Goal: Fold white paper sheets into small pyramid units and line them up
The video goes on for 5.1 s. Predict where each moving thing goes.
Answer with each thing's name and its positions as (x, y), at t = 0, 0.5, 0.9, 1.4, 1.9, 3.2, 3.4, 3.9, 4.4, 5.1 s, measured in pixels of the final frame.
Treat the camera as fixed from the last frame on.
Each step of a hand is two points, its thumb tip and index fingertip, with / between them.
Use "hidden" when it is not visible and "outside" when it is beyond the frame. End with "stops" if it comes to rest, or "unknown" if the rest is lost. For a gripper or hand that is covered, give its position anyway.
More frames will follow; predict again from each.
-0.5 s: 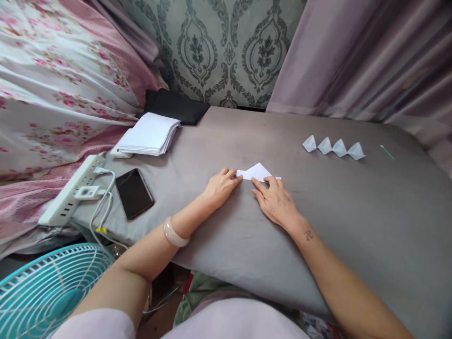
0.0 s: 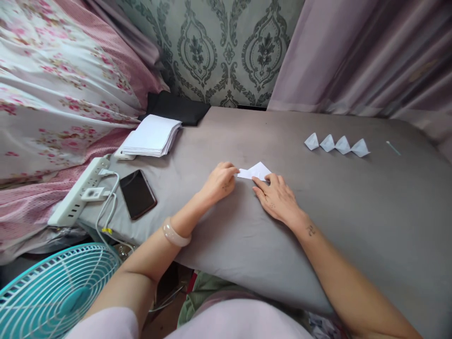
white folded paper sheet: (258, 172) (261, 171) (263, 173) (269, 162) (275, 185) (252, 159) (249, 161) (248, 164) (252, 166) (252, 166)
left hand: (230, 175)/(240, 174) (254, 177)/(259, 175) (258, 180)/(261, 177) (260, 165)/(261, 167) (271, 175)/(270, 175) (252, 141)/(252, 137) (251, 142)/(251, 137) (252, 143)/(252, 139) (256, 145)/(257, 140) (258, 146)/(258, 141)
right hand: (255, 188)/(253, 178) (261, 188)/(258, 179) (281, 187)/(276, 187) (300, 164)/(292, 164) (276, 176)/(274, 173) (256, 149)/(251, 138) (255, 150)/(250, 138) (256, 148)/(251, 140) (259, 146)/(254, 141) (262, 145)/(255, 141)

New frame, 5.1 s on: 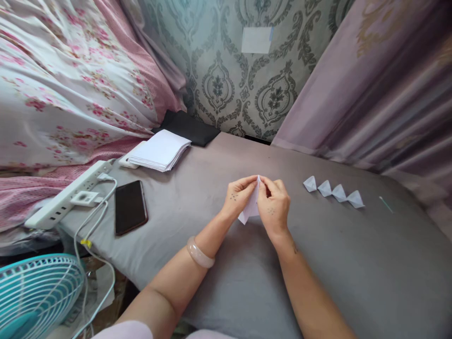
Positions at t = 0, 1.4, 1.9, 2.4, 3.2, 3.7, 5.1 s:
white folded paper sheet: (251, 202) (263, 198) (258, 202) (251, 200) (256, 200) (255, 202) (246, 203)
left hand: (259, 183)/(260, 178) (264, 186)/(267, 180) (264, 182)/(264, 180) (258, 177)/(257, 178) (256, 175)/(256, 178) (258, 178)/(256, 178) (254, 178)/(254, 179)

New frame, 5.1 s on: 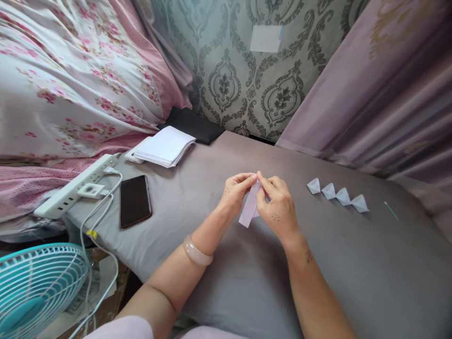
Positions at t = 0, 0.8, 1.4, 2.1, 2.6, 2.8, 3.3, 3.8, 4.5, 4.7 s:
white folded paper sheet: (251, 202) (258, 204) (259, 204) (263, 217) (266, 215) (279, 208) (274, 193) (268, 191) (260, 195) (258, 196)
left hand: (260, 177)/(259, 178) (264, 180)/(261, 180) (267, 181)/(262, 181) (266, 188)/(259, 191) (262, 188)/(264, 188) (265, 194)/(277, 188) (273, 193)/(273, 193) (271, 187)/(268, 189) (259, 178)/(260, 177) (258, 178)/(258, 177)
right hand: (264, 189)/(257, 172) (271, 179)/(263, 181) (265, 183)/(260, 184) (261, 193)/(259, 194) (265, 194)/(264, 195) (276, 190)/(276, 192) (265, 197)/(267, 198) (271, 182)/(279, 181) (264, 184)/(262, 179) (262, 186)/(255, 179)

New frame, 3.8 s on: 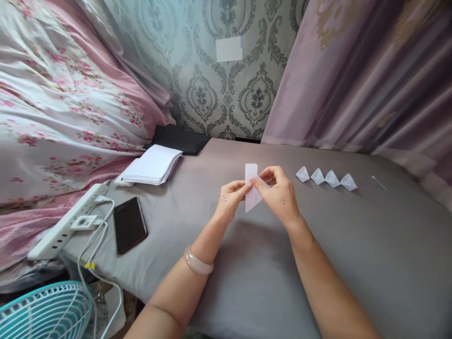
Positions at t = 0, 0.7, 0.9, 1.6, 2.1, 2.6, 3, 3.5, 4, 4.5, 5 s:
white folded paper sheet: (253, 188) (247, 194) (245, 194) (243, 196) (244, 200) (246, 202) (250, 202) (247, 203) (247, 198) (248, 205) (247, 201)
left hand: (254, 184)/(253, 186) (242, 177)/(244, 176) (241, 178)/(242, 177) (243, 179)/(245, 175) (248, 181)/(249, 177) (251, 182)/(252, 179) (252, 182)/(253, 178) (246, 178)/(247, 180) stops
right hand: (253, 179)/(261, 176) (248, 183)/(245, 178) (247, 184)/(240, 179) (246, 184)/(242, 176) (249, 182)/(245, 179) (253, 182)/(249, 177) (252, 181)/(249, 180) (247, 183)/(245, 190) (246, 188)/(245, 182) (244, 191)/(248, 194) (246, 185)/(246, 178)

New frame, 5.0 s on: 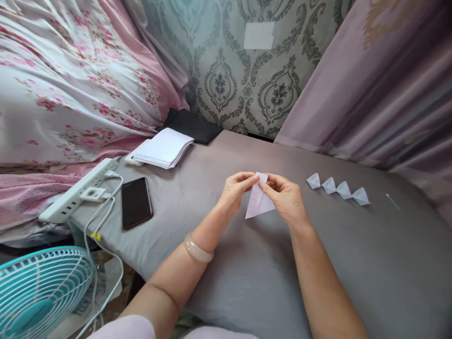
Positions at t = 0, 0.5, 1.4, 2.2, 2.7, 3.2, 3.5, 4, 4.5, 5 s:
white folded paper sheet: (258, 199) (255, 198) (251, 202) (256, 201) (259, 203) (261, 207) (262, 207) (264, 207) (276, 201) (259, 187)
left hand: (260, 177)/(257, 178) (258, 177)/(255, 179) (258, 178)/(258, 177) (262, 179)/(258, 179) (265, 182)/(260, 182) (263, 184)/(259, 186) (263, 186)/(261, 188) (263, 184)/(262, 185) (274, 197)/(274, 194) (264, 193)/(264, 194)
right hand: (260, 182)/(259, 176) (258, 184)/(255, 173) (262, 187)/(254, 171) (261, 181)/(257, 182) (261, 182)/(257, 184) (260, 187)/(258, 191) (261, 189)/(262, 192) (264, 190)/(263, 192) (280, 185)/(277, 185) (269, 180)/(271, 171)

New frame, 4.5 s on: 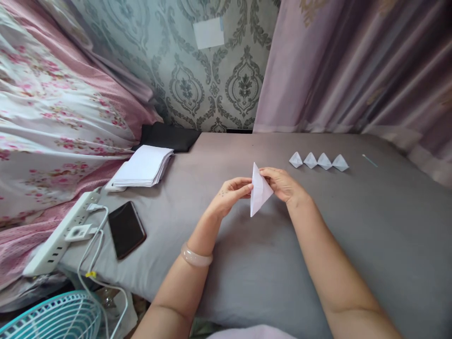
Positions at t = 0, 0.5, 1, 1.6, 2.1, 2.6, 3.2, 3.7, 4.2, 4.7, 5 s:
white folded paper sheet: (259, 189) (242, 180) (238, 180) (238, 180) (237, 187) (243, 196) (242, 198) (241, 197) (241, 198) (244, 200) (245, 197)
left hand: (255, 187)/(256, 183) (248, 185)/(249, 186) (234, 175)/(233, 171) (235, 182)/(238, 174) (234, 175)/(235, 177) (240, 186)/(241, 189) (235, 188)/(235, 186) (235, 194)/(236, 189) (228, 196)/(236, 190) (237, 194)/(243, 195) (241, 198)/(245, 195)
right hand: (260, 173)/(258, 174) (249, 171)/(250, 162) (248, 177)/(244, 167) (250, 182)/(238, 167) (250, 189)/(235, 174) (246, 189)/(246, 195) (249, 191)/(239, 188) (244, 200)/(239, 189) (243, 204)/(240, 188) (241, 204)/(239, 189) (255, 192)/(247, 188)

